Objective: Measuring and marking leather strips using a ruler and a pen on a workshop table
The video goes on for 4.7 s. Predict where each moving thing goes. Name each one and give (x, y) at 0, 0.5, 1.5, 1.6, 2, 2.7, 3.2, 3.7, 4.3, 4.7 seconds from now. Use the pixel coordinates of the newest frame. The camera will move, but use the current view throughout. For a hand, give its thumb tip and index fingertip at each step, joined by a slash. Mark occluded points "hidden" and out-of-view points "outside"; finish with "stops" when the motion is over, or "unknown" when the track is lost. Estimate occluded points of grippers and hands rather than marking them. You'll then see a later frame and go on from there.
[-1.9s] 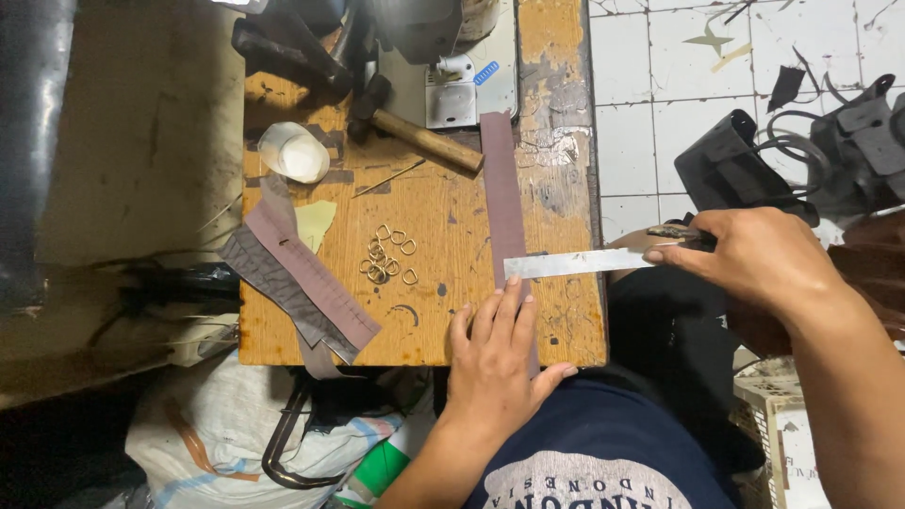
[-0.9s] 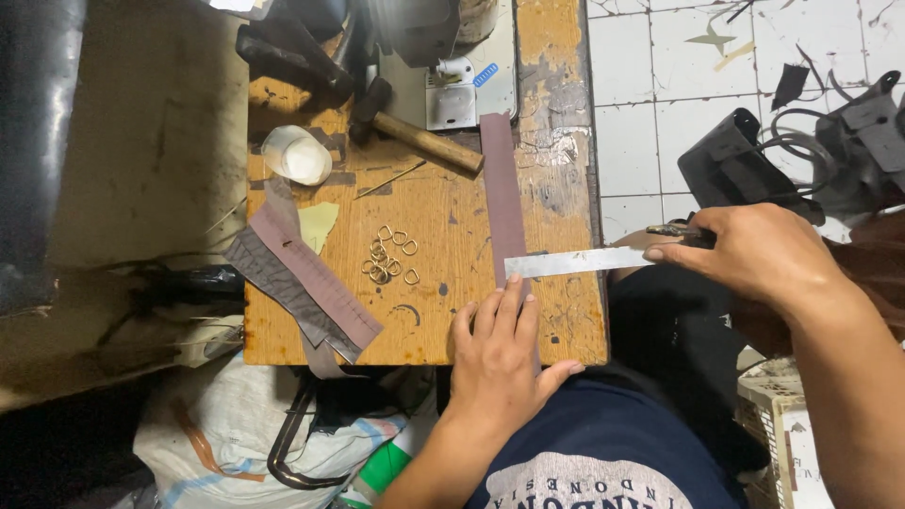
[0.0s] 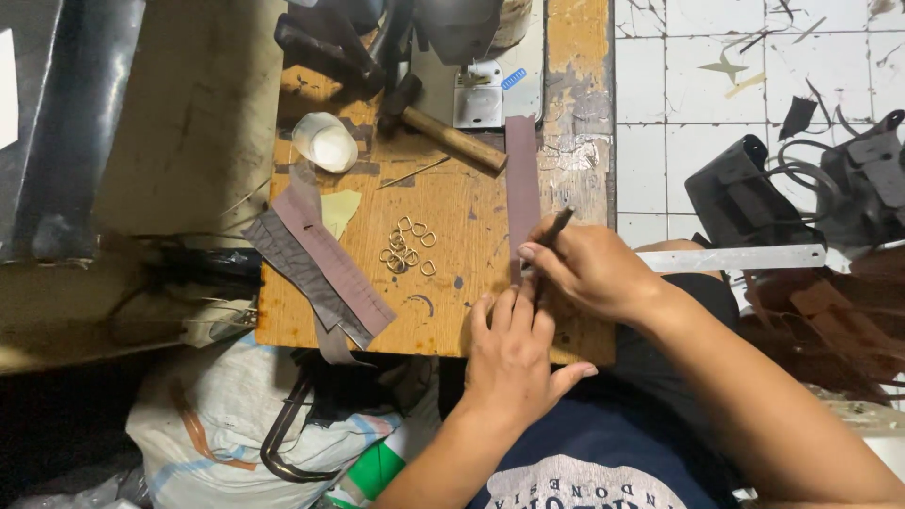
long mauve leather strip: (522, 235) (522, 235) (522, 235) (522, 235) (522, 235) (525, 257) (530, 207) (534, 203) stops
steel ruler: (672, 262) (669, 261) (681, 261) (683, 262) (672, 263) (695, 258) (688, 320) (684, 307) stops
dark pen: (549, 235) (533, 240) (539, 234) (558, 228) (700, 251) (760, 290) (749, 309) (741, 294) (736, 291) (733, 291)
left hand: (596, 369)/(540, 315) (590, 372)/(545, 299) (598, 372)/(543, 315) (600, 370)/(552, 289) (597, 374)/(552, 303) (510, 377)/(494, 378) (537, 324)/(511, 318) (592, 396)/(554, 333) stops
right hand: (528, 249)/(529, 252) (514, 251)/(523, 250) (519, 244)/(526, 248) (540, 232)/(536, 231) (679, 274)/(706, 246) (737, 305)/(740, 284) (723, 320)/(734, 319) (719, 305)/(738, 295) (713, 302)/(741, 299) (710, 304)/(749, 305)

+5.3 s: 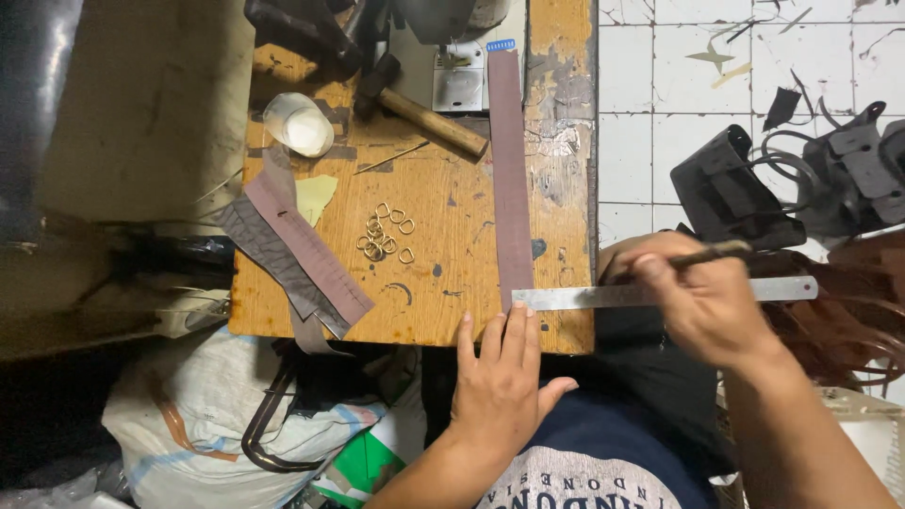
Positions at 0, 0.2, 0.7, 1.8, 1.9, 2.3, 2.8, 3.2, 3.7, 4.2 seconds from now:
long mauve leather strip: (511, 187) (511, 187) (511, 187) (520, 193) (535, 207) (598, 226) (729, 450) (499, 236) (538, 261) (516, 277)
steel ruler: (662, 294) (668, 294) (661, 292) (655, 295) (673, 280) (730, 262) (726, 259) (737, 261) (659, 238) (624, 246)
dark pen: (687, 260) (576, 275) (526, 278) (706, 300) (725, 295) (758, 316) (739, 318) (735, 332) (663, 324) (660, 339)
left hand: (575, 384)/(533, 314) (575, 384)/(533, 317) (573, 385)/(529, 338) (533, 351)/(537, 328) (539, 355)/(540, 341) (570, 354)/(552, 366) (767, 502)/(798, 484) (459, 206)/(393, 137) (507, 237)/(435, 147) (458, 228)/(419, 181)
right hand: (639, 260)/(616, 271) (542, 292)/(533, 276) (505, 298)/(512, 294) (686, 313)/(707, 302) (704, 311)/(723, 308) (727, 323)/(737, 324) (707, 325)/(713, 326) (704, 333)/(708, 328) (615, 342)/(616, 315) (639, 343)/(639, 316)

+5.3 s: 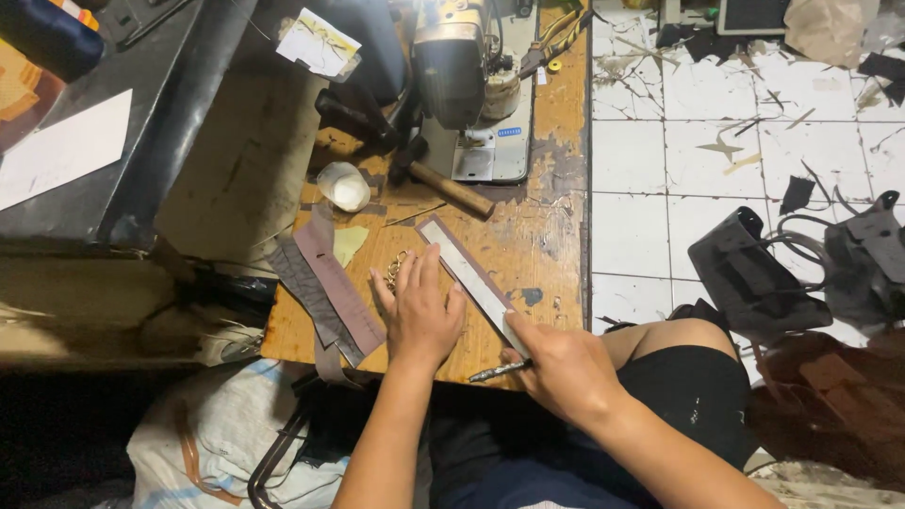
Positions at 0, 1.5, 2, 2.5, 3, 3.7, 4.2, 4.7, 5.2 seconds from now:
dark pen: (502, 370) (555, 412) (579, 434) (577, 439) (578, 439) (577, 438) (577, 437) (619, 330) (459, 212)
right hand: (510, 351)/(509, 323) (559, 410)/(563, 364) (563, 417)/(571, 384) (563, 410)/(573, 387) (562, 409)/(575, 387) (562, 411)/(573, 389) (561, 410)/(574, 388) (591, 318)/(569, 303) (432, 222)/(431, 215)

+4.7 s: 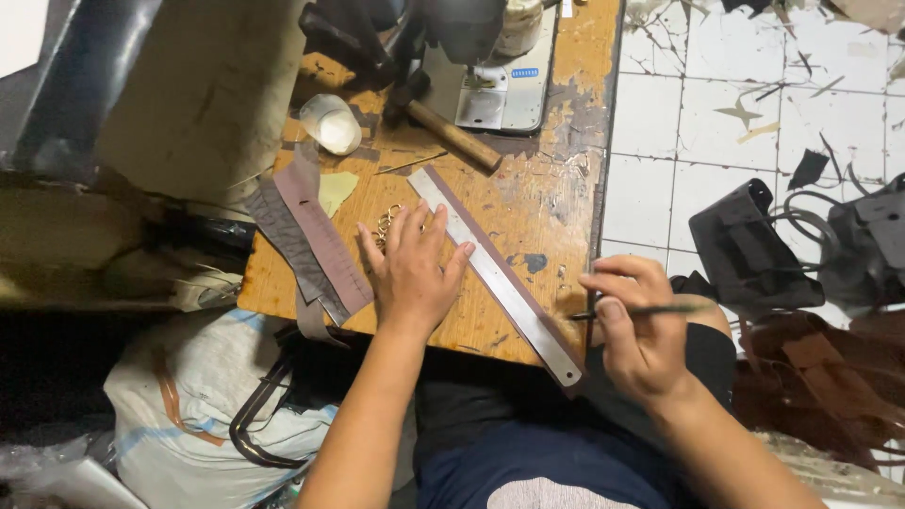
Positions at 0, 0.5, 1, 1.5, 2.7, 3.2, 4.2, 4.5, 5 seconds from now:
long mauve leather strip: (503, 267) (503, 267) (503, 267) (503, 267) (503, 267) (503, 267) (467, 247) (470, 240) (470, 240)
steel ruler: (493, 274) (493, 273) (493, 273) (491, 271) (491, 268) (535, 277) (555, 348) (541, 348) (532, 350)
dark pen: (639, 311) (466, 163) (484, 172) (533, 242) (578, 350) (691, 373) (707, 438) (685, 429) (664, 453)
left hand: (469, 246)/(443, 212) (463, 254)/(443, 214) (467, 252)/(442, 209) (469, 247)/(442, 209) (470, 247)/(441, 207) (449, 261)/(440, 236) (480, 280)/(455, 228) (477, 284)/(452, 231) (478, 285)/(458, 235)
right hand: (609, 296)/(586, 277) (435, 172)/(434, 165) (456, 184)/(456, 188) (498, 247)/(498, 248) (556, 374)/(561, 343) (638, 381)/(636, 380) (656, 452)/(650, 446) (634, 454)/(622, 428) (618, 467)/(607, 432)

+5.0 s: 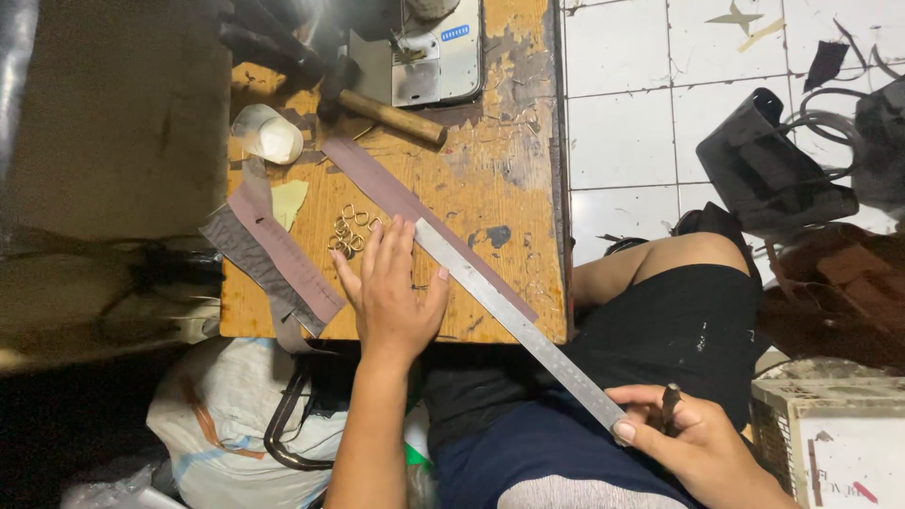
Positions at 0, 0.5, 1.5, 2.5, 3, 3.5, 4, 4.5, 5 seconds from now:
dark pen: (669, 410) (683, 405) (678, 401) (679, 395) (678, 394) (718, 357) (552, 258) (482, 222) (554, 291)
left hand: (441, 272)/(410, 225) (450, 270)/(416, 226) (451, 270)/(416, 226) (451, 269)/(415, 226) (451, 269)/(415, 226) (455, 268)/(416, 223) stops
right hand: (622, 432)/(608, 397) (631, 424)/(617, 391) (628, 422)/(615, 392) (630, 415)/(615, 388) (629, 412)/(615, 386) (673, 366)/(648, 353) (512, 263)/(501, 244) (448, 232)/(442, 221) (520, 299)/(520, 297)

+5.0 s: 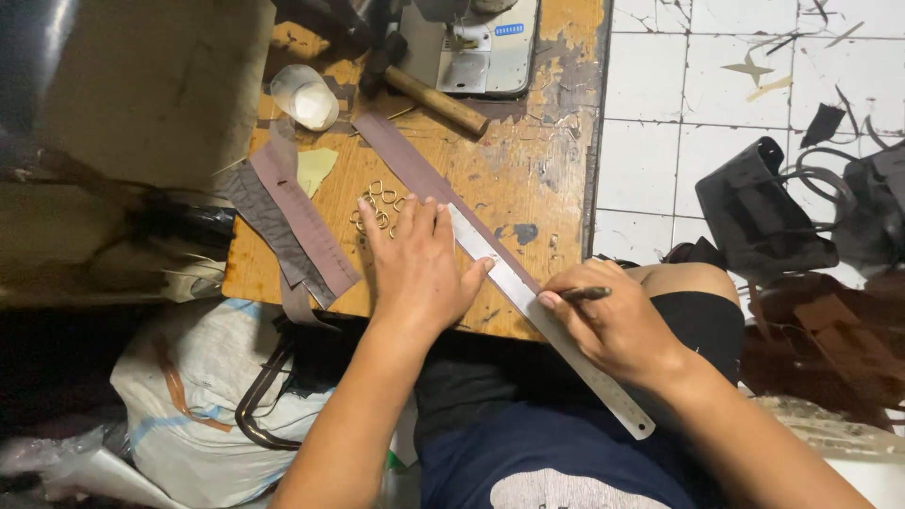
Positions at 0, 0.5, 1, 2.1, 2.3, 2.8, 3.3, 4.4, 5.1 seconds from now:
long mauve leather strip: (452, 206) (452, 206) (467, 244) (483, 291) (463, 328) (446, 258) (529, 303) (429, 255) (443, 230)
steel ruler: (546, 318) (542, 318) (597, 217) (539, 201) stops
dark pen: (580, 294) (609, 374) (664, 281) (561, 362) (545, 384) (561, 346) (591, 343) (518, 323) (493, 265)
short mauve and brown leather strip: (303, 218) (303, 218) (303, 218) (303, 218) (303, 218) (303, 218) (303, 218) (329, 224) (395, 206)
left hand: (483, 265)/(443, 211) (488, 262)/(441, 208) (509, 346)/(514, 303) (492, 343)/(482, 288) (438, 301)/(411, 251) (412, 228)/(377, 169) (306, 210)/(295, 184) (282, 193)/(295, 182) (355, 188)/(359, 176)
right hand: (545, 298)/(544, 296) (589, 386)/(583, 379) (624, 291)/(619, 283) (527, 389)/(508, 346) (516, 407)/(494, 394) (526, 371)/(513, 336) (527, 358)/(517, 331) (435, 351)/(393, 281) (470, 293)/(479, 291)

